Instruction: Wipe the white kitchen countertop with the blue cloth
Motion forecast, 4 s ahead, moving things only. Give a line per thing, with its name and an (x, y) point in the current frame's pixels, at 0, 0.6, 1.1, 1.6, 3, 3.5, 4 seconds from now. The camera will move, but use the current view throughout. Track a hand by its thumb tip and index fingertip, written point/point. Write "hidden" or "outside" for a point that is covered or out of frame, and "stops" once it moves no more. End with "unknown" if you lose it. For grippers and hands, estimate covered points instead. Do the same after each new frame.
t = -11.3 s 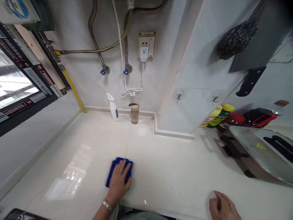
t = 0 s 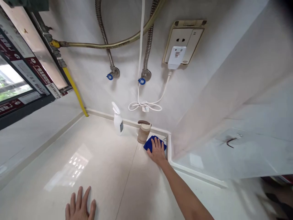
blue cloth: (155, 145) (149, 161) outside outside outside outside outside
left hand: (92, 202)/(88, 188) (92, 203)/(89, 189) (93, 204)/(89, 190) (94, 203)/(91, 189) (97, 202)/(94, 187) outside/(155, 218) outside
right hand: (149, 149)/(153, 140) (141, 166)/(146, 154) outside outside outside outside unknown

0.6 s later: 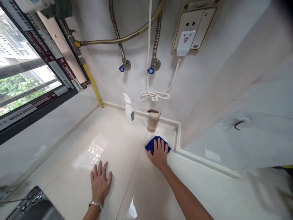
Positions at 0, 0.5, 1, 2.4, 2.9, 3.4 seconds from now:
blue cloth: (157, 146) (135, 206) outside outside outside outside
left hand: (109, 172)/(106, 163) (110, 173)/(107, 163) (111, 172)/(108, 163) (113, 172)/(110, 161) (156, 203)/(159, 188) outside
right hand: (150, 150)/(155, 140) outside/(128, 197) outside outside outside unknown

